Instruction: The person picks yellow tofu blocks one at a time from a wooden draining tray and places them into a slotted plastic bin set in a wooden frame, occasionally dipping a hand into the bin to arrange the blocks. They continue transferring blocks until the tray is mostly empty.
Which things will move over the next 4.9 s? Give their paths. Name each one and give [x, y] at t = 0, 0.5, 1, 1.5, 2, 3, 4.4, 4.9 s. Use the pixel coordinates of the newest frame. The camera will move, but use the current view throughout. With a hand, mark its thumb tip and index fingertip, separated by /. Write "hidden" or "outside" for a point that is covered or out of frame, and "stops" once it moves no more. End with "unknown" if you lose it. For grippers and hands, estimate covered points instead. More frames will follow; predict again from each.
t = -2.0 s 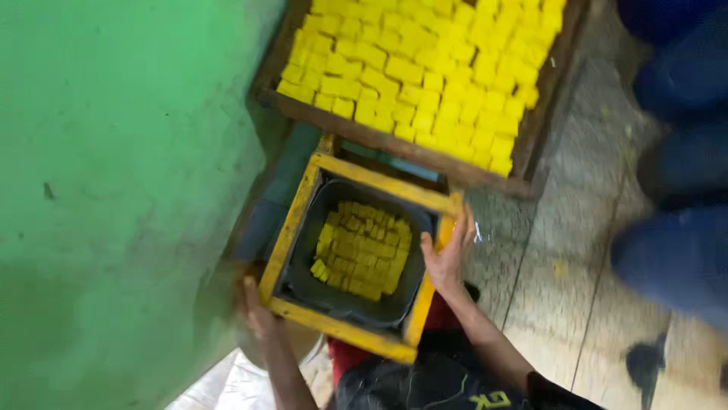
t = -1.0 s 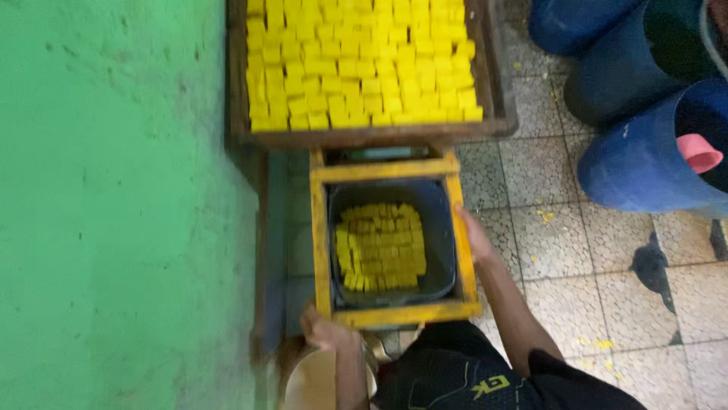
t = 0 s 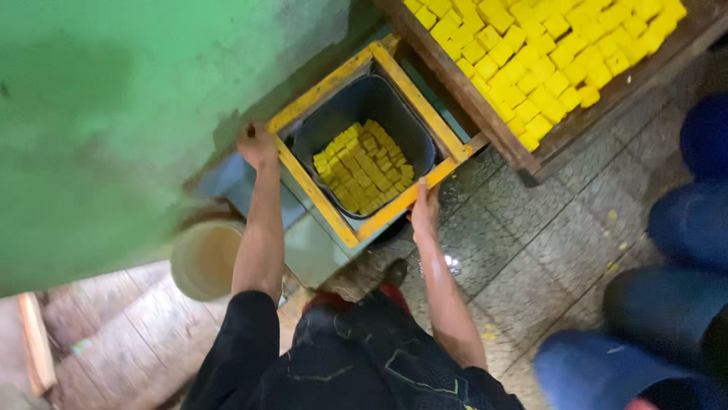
stack of yellow tofu blocks: hidden hidden hidden hidden hidden [597, 108] [534, 135] [525, 129]
left hand: [256, 107]/[257, 113] [255, 108]/[253, 112] [526, 147]/[500, 118] [526, 181]/[515, 162] [577, 173]/[570, 159] [595, 88]/[592, 90] [527, 115]/[533, 113] [515, 111]/[523, 107]
right hand: [422, 177]/[433, 173] [479, 172]/[467, 171] [611, 81]/[673, 67] [641, 94]/[682, 82] [703, 24]/[722, 16] [633, 96]/[636, 73] [610, 84]/[614, 83] [693, 81]/[690, 76]

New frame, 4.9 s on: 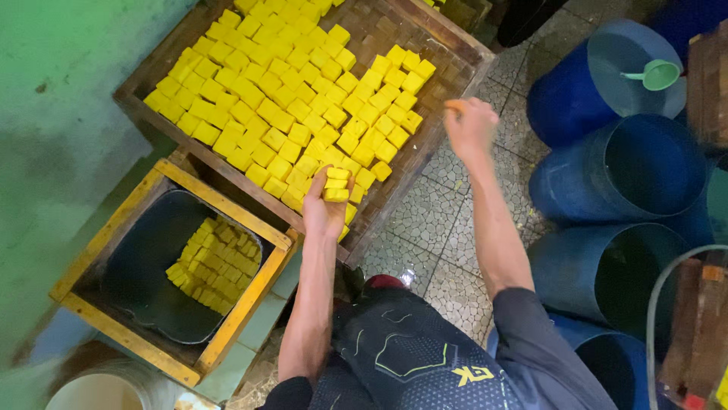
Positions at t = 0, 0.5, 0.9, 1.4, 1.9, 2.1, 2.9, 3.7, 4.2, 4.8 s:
stack of yellow tofu blocks: [337, 184] [332, 191] [325, 203] [312, 207] [345, 181] [350, 174] [303, 173] [183, 227] hidden hidden
yellow tofu block: [412, 121] [409, 120] [498, 74] [495, 56] [452, 96] [356, 162] [303, 155] hidden hidden hidden
left hand: [320, 173]/[329, 167] [317, 179]/[321, 172] [312, 192]/[313, 184] [297, 194]/[302, 187] [331, 176]/[337, 167] [324, 161]/[343, 157] [262, 172]/[292, 157] [120, 257]/[147, 228] [123, 384]/[123, 372] [102, 354]/[109, 339]
right hand: [451, 111]/[449, 106] [413, 127]/[418, 119] [498, 73]/[508, 67] [496, 59]/[495, 52] [458, 99]/[460, 83] [368, 180]/[369, 164] [397, 82]/[408, 69] [174, 221]/[169, 229] [243, 294]/[253, 282] [212, 277]/[216, 263]

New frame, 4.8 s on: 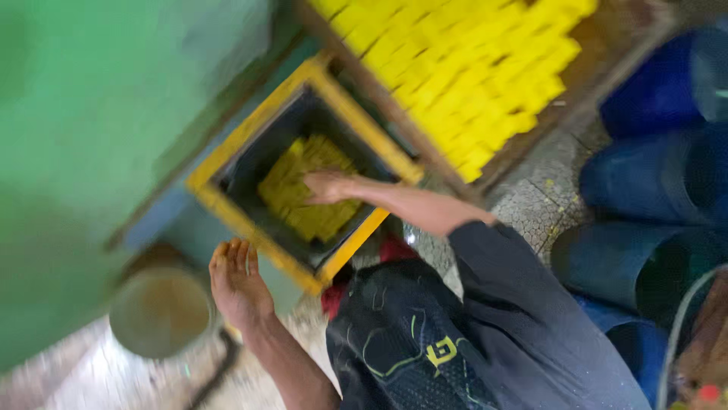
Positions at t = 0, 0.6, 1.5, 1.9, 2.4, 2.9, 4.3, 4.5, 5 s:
stack of yellow tofu blocks: hidden [562, 10] [466, 66] [438, 106] [411, 94] [370, 95] [356, 170] hidden hidden
left hand: [220, 260]/[222, 246] [380, 165]/[383, 158] [457, 58]/[451, 56] [428, 88]/[434, 81] [389, 84]/[409, 73] [309, 105]/[348, 67] [212, 256]/[224, 235] [211, 240]/[224, 221] [408, 110]/[418, 107]
right hand: [312, 204]/[312, 191] [560, 9]/outside [477, 67]/[476, 35] [505, 28]/[510, 16] [476, 7]/outside [375, 136]/[359, 73] [341, 200]/[339, 181] [322, 191]/[317, 173] [556, 10]/outside

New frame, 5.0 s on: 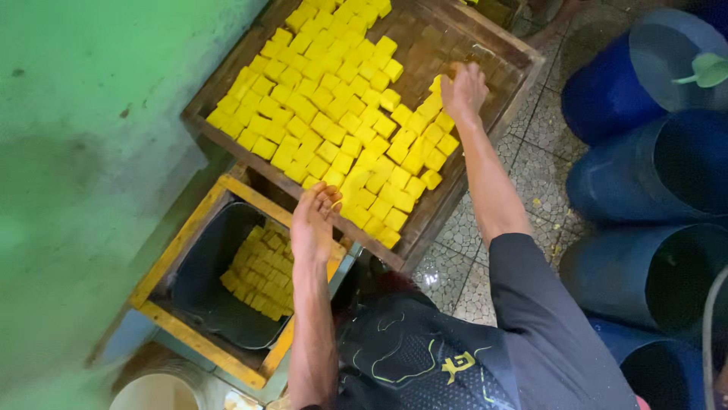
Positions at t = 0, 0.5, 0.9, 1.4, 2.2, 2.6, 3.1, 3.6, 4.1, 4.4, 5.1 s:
stack of yellow tofu blocks: [439, 89] [422, 103] [406, 121] [349, 183] [342, 175] [332, 179] [281, 197] [246, 246] hidden hidden hidden
left hand: [309, 192]/[323, 184] [355, 168]/[367, 164] [366, 155]/[373, 151] [326, 174]/[354, 162] [321, 168]/[338, 160] [313, 166]/[328, 152] [244, 201]/[273, 168] [193, 295]/[197, 278] [196, 341]/[200, 325] [201, 292]/[205, 278] [325, 186]/[331, 181]
right hand: [437, 72]/[445, 62] [427, 104]/[436, 89] [401, 139]/[407, 112] [403, 131]/[408, 118] [383, 153]/[385, 130] [345, 205]/[334, 168] [290, 225]/[273, 184] [240, 253]/[247, 247] [289, 240]/[271, 223] [261, 178]/[257, 165] [368, 63]/[379, 54]

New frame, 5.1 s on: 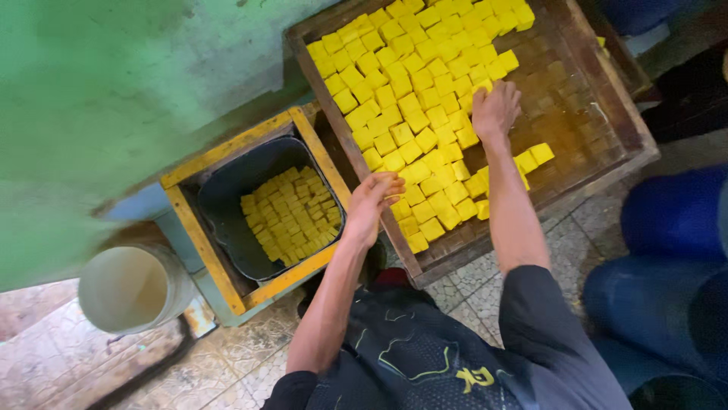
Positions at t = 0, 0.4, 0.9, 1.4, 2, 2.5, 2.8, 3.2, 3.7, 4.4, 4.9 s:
stack of yellow tofu blocks: [478, 93] [456, 105] [373, 181] [366, 179] [343, 159] [256, 204] [280, 181] hidden hidden hidden hidden
small clump of yellow tofu blocks: hidden hidden [495, 72] [477, 75] [381, 155] hidden hidden hidden hidden hidden hidden
stack of yellow tofu blocks: hidden hidden hidden hidden hidden hidden hidden hidden hidden [468, 56] [439, 68]
left hand: [387, 178]/[393, 176] [400, 150]/[405, 149] [362, 166]/[380, 163] [348, 168]/[365, 168] [299, 164]/[338, 147] [230, 200]/[234, 187] [222, 237]/[224, 224] [204, 237]/[212, 227] [299, 198]/[305, 191] [360, 171]/[365, 170] [373, 149]/[379, 149]
right hand: [484, 80]/[499, 77] [448, 111]/[466, 94] [511, 50]/[531, 38] [477, 70]/[492, 64] [384, 168]/[387, 138] [245, 187]/[250, 183] [269, 160]/[276, 166] [269, 168]/[272, 168] [500, 38]/[517, 33] [466, 57]/[481, 49] [435, 72]/[452, 55]

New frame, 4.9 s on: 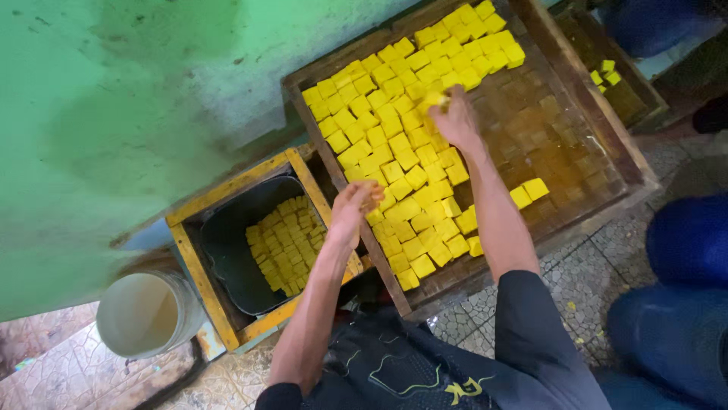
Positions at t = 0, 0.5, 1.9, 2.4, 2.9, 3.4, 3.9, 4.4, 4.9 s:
stack of yellow tofu blocks: [435, 104] [362, 195] [276, 234] [274, 216] [265, 214] [200, 297] [187, 284] [250, 262] [321, 235]
left hand: [368, 185]/[375, 184] [341, 180]/[367, 176] [264, 222]/[280, 205] [270, 243]/[276, 227] [237, 226]/[245, 215] [192, 304]/[200, 283] [180, 289]/[181, 271] [237, 260]/[240, 248] [296, 241]/[309, 232]
right hand: [430, 108]/[447, 91] [453, 121]/[462, 113] [262, 254]/[254, 204] [271, 220]/[272, 201] [274, 179]/[266, 190] [265, 226]/[274, 227] [211, 240]/[218, 228] [259, 224]/[262, 219] [324, 216]/[321, 206]

